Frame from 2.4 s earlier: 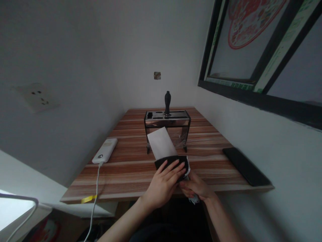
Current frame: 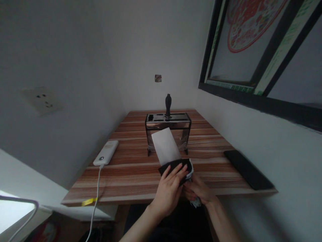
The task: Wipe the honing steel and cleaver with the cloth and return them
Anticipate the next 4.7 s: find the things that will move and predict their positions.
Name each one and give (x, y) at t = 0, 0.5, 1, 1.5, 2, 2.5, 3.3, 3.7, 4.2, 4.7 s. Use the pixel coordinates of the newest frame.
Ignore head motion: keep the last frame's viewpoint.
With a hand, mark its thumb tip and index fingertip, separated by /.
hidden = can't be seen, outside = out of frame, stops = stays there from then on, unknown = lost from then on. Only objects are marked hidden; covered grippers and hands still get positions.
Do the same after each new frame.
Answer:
black cloth with white edge: (177, 170) (163, 146) (158, 135) (173, 163) (175, 170) (165, 151) (163, 143) (171, 161) (175, 171) (168, 156)
left hand: (180, 184)/(188, 171) (168, 155)/(174, 145) (164, 146)/(169, 135) (178, 177)/(185, 164) (179, 183)/(186, 168) (170, 163)/(177, 151) (169, 154)/(174, 142) (177, 174)/(184, 162) (180, 184)/(187, 169) (173, 167)/(180, 154)

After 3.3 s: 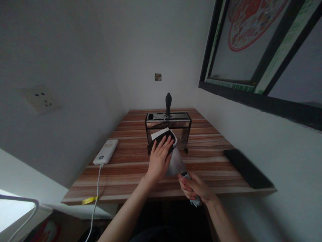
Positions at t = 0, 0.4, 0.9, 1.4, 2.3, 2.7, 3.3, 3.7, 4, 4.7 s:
steel cleaver: (175, 163) (173, 162) (173, 161) (172, 163) (172, 165) (172, 163) (159, 167) (161, 175) (161, 173) (159, 160)
black cloth with white edge: (163, 143) (170, 160) (175, 170) (168, 155) (153, 135) (139, 152) (148, 174) (156, 192) (155, 192) (156, 179)
left hand: (169, 153)/(174, 141) (177, 173)/(184, 161) (179, 183)/(187, 168) (173, 166)/(180, 154) (156, 143)/(160, 132) (138, 156)/(137, 151) unknown
right hand: (182, 179)/(184, 184) (184, 176)/(183, 181) (185, 176)/(183, 179) (182, 179)/(181, 182) (180, 182)/(182, 184) (182, 180)/(182, 183) (171, 189)/(169, 183) (173, 200)/(167, 185) (169, 204)/(167, 189) (168, 184)/(170, 180)

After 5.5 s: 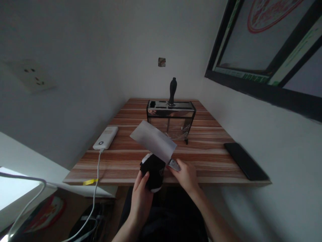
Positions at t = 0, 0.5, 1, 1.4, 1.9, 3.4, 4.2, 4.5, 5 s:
black cloth with white edge: (152, 171) (163, 153) (170, 157) (169, 155) (159, 144) (170, 154) (148, 136) (137, 129) (149, 139)
left hand: (148, 172)/(146, 163) (169, 168)/(176, 154) (173, 172)/(187, 159) (170, 168)/(183, 153) (168, 155)/(171, 139) (178, 166)/(184, 151) (158, 145)/(162, 132) (147, 136)/(148, 123) (159, 148)/(160, 134)
right hand: (169, 166)/(174, 168) (171, 166)/(174, 163) (176, 168)/(176, 167) (177, 169)/(177, 167) (173, 165)/(176, 166) (181, 167)/(177, 170) (170, 166)/(175, 166) stops

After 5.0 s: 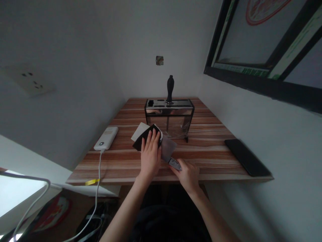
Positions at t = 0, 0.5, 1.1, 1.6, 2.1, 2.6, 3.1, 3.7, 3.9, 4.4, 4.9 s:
black cloth with white edge: (148, 138) (172, 153) (172, 152) (153, 138) (136, 130) (161, 146) (171, 154) (153, 141) (143, 134) (137, 131) (161, 146)
left hand: (159, 146)/(159, 133) (178, 164)/(184, 151) (178, 163)/(184, 150) (162, 147)/(165, 134) (146, 136)/(147, 123) (169, 155)/(173, 142) (178, 164)/(184, 153) (162, 149)/(165, 138) (152, 141)/(155, 131) (147, 137)/(147, 125) (169, 155)/(174, 143)
right hand: (171, 164)/(176, 164) (182, 164)/(179, 165) (182, 164)/(179, 167) (172, 164)/(175, 164) (170, 164)/(176, 165) (175, 164)/(177, 164) (182, 165)/(179, 167) (171, 164)/(176, 164) (170, 164)/(176, 165) (170, 164)/(176, 165) (175, 164)/(177, 164)

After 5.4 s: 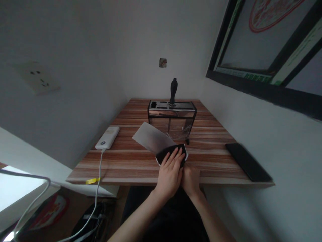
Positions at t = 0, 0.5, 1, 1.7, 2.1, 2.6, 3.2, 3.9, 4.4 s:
black cloth with white edge: (172, 156) (167, 151) (139, 132) (155, 143) (172, 157) (171, 155) (143, 133) (155, 142) (172, 157)
left hand: (178, 167)/(185, 155) (174, 162)/(180, 148) (150, 137)/(151, 125) (165, 151)/(168, 138) (180, 170)/(187, 155) (178, 167)/(184, 152) (153, 139)/(154, 127) (165, 151)/(169, 138) (180, 170)/(187, 155)
right hand: (184, 168)/(180, 169) (180, 166)/(178, 167) (171, 165)/(177, 167) (173, 166)/(177, 166) (184, 168)/(179, 170) (183, 167)/(179, 170) (172, 165)/(177, 167) (173, 166)/(177, 166) unknown

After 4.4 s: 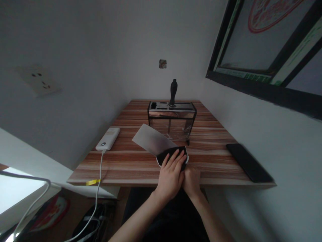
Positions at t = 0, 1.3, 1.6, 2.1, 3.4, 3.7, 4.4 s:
black cloth with white edge: (173, 158) (138, 133) (150, 139) (171, 156) (137, 132) (138, 133) (173, 159)
left hand: (180, 170)/(187, 156) (148, 138)/(146, 125) (160, 146)/(162, 134) (179, 166)/(185, 154) (146, 137)/(145, 124) (148, 139)/(147, 126) (181, 170)/(189, 158)

